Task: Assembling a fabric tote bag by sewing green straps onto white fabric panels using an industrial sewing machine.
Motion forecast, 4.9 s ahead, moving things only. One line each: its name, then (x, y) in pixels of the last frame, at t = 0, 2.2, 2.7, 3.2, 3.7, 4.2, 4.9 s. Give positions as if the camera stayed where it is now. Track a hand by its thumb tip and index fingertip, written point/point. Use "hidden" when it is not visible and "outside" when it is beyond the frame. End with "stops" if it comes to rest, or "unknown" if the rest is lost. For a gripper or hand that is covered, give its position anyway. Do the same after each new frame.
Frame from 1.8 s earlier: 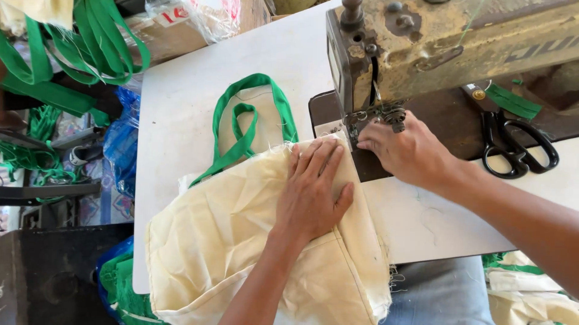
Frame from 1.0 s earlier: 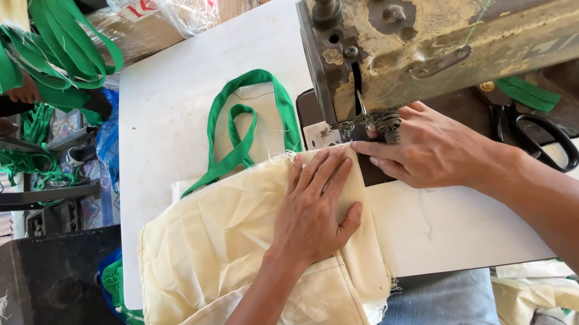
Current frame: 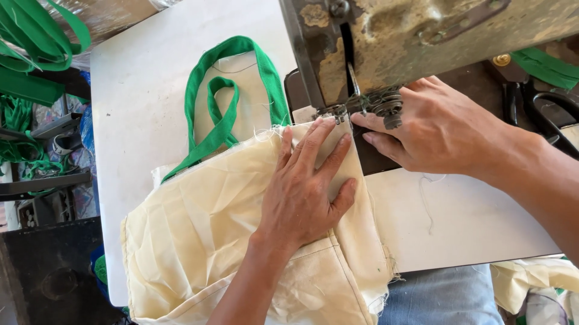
cream fabric tote bag with green straps: (255, 235) (248, 240) (249, 238) (247, 233) (251, 243) (255, 245) (265, 248)
left hand: (353, 179)/(348, 138) (350, 173)/(350, 132) (351, 177)/(352, 137) (350, 171)/(351, 134) (354, 177)/(354, 137) (347, 172)/(347, 135) outside

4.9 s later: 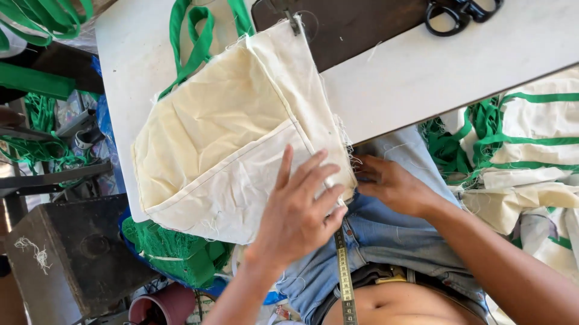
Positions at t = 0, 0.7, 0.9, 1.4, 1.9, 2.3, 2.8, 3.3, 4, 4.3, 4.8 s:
cream fabric tote bag with green straps: (244, 140) (257, 146) (256, 144) (257, 143) (256, 143) (258, 142) (255, 141) (250, 148) (246, 153) (246, 153) (238, 152)
left hand: (345, 204)/(345, 187) (346, 223)/(346, 225) (338, 226)/(340, 227) (337, 224)/(343, 229) (352, 230)/(349, 228) (356, 226)/(350, 226) (335, 231)/(334, 233) (334, 233)/(335, 234) (336, 239)/(340, 240) (350, 238)/(331, 241) (323, 231)/(317, 228)
right hand: (358, 190)/(348, 166) (360, 217)/(346, 200) (357, 212)/(348, 200) (349, 219)/(347, 201) (350, 221)/(349, 194) (352, 225)/(351, 191) (352, 226)/(348, 219) (354, 225)/(343, 226) (345, 230)/(356, 234) (353, 240)/(346, 234) (346, 184)/(323, 169)

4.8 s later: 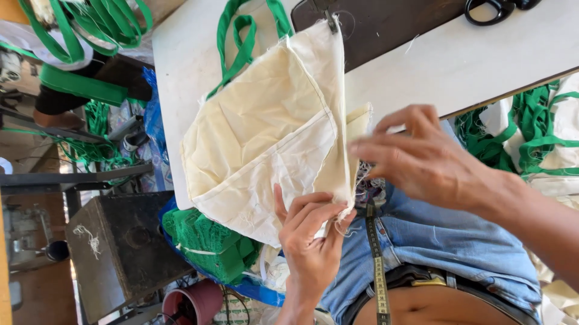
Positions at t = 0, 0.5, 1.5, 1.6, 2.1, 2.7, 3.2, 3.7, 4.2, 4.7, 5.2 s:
cream fabric tote bag with green straps: (276, 135) (271, 136) (261, 139) (262, 139) (260, 135) (260, 132) (261, 130) (258, 132) (254, 134) (253, 139) (262, 136)
left hand: (355, 211)/(348, 208) (342, 210)/(349, 213) (333, 213)/(345, 214) (338, 213)/(348, 215) (333, 209)/(347, 215) (324, 210)/(332, 214) (324, 203)/(323, 214) (322, 203)/(322, 214) (317, 208)/(327, 215) (312, 206)/(328, 215) (329, 178)/(340, 186)
right hand: (377, 169)/(356, 150) (363, 112)/(358, 112) (346, 105)/(348, 107) (345, 102)/(338, 101) (344, 97)/(340, 103) (334, 104)/(335, 102) (327, 96)/(335, 99) (326, 99)/(325, 107) (335, 106)/(333, 103) (344, 110)/(334, 104) (352, 115)/(352, 119)

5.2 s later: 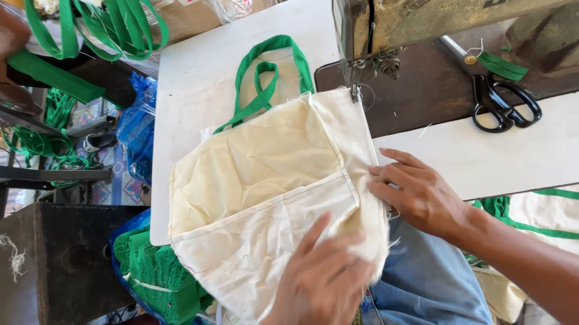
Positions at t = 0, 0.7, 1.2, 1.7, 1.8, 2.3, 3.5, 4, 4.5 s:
cream fabric tote bag with green straps: (282, 191) (275, 158) (270, 126) (277, 118) (278, 118) (273, 132) (275, 125) stops
left hand: (359, 257)/(366, 266) (353, 182)/(339, 186) (337, 138)/(338, 142) (356, 177)/(360, 186) (365, 191)/(365, 197) (379, 206)/(366, 218) (365, 197)/(365, 206) (367, 201)/(363, 211) (369, 195)/(363, 211)
right hand: (372, 186)/(372, 189) (376, 173)/(373, 182) (364, 132)/(356, 134) (363, 110)/(364, 118) (355, 115)/(366, 122) (360, 126)/(376, 134) (381, 150)/(373, 122) (376, 152)/(368, 120) (377, 157)/(363, 118)

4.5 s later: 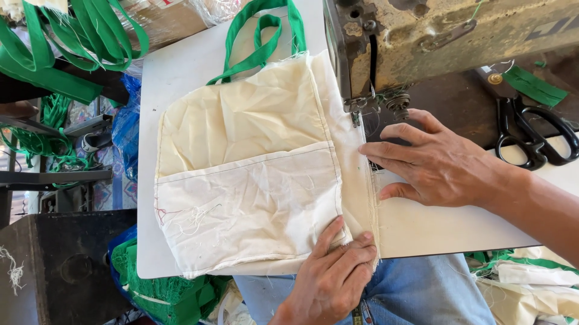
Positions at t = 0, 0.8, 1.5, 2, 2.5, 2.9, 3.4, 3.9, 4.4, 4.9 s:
cream fabric tote bag with green straps: (262, 161) (263, 148) (268, 132) (266, 140) (263, 144) (258, 154) (264, 145) (259, 134) (246, 110) (240, 98)
left hand: (371, 249)/(364, 267) (368, 234)/(365, 242) (374, 209)/(370, 222) (366, 212)/(369, 223) (371, 200)/(369, 205) (318, 169)/(324, 148) (341, 192)/(350, 193) (370, 232)/(362, 176) (359, 186)/(357, 142) (356, 170)/(354, 134)
right hand: (382, 198)/(366, 151) (384, 200)/(359, 149) (385, 184)/(380, 157) (387, 189)/(363, 181) (371, 195)/(367, 193) (370, 161)/(363, 161) (372, 212)/(370, 208) (380, 209)/(378, 213) (365, 165)/(363, 169) (373, 143)/(361, 146)

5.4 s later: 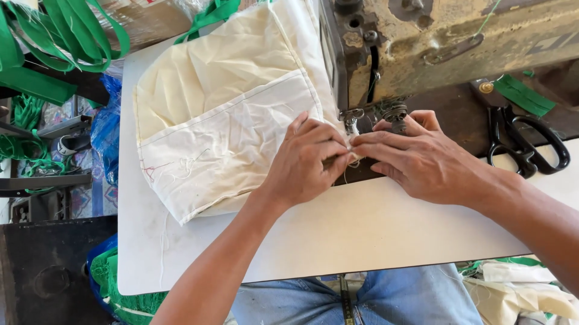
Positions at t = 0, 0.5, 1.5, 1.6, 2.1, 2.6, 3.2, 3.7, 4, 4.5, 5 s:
cream fabric tote bag with green straps: (233, 103) (236, 100) (250, 94) (253, 93) (241, 87) (228, 87) (226, 87) (234, 89) (253, 223) (269, 227) (271, 239)
left hand: (352, 157)/(347, 159) (344, 146)/(338, 158) (355, 154)/(348, 158) (366, 167)/(352, 159) (340, 157)/(347, 138) (340, 156)/(344, 134) (339, 155)/(342, 131) (206, 120)/(193, 97) (294, 288)/(245, 291) (229, 179)/(223, 153) (246, 138)/(237, 142)
right hand: (371, 168)/(351, 150) (370, 186)/(355, 155) (371, 206)/(361, 164) (370, 207)/(366, 167) (358, 185)/(353, 145) (360, 182)/(354, 137) (379, 192)/(372, 144) (529, 257)/(504, 219) (447, 295)/(441, 260) (381, 283)/(367, 272) (362, 292)/(334, 267)

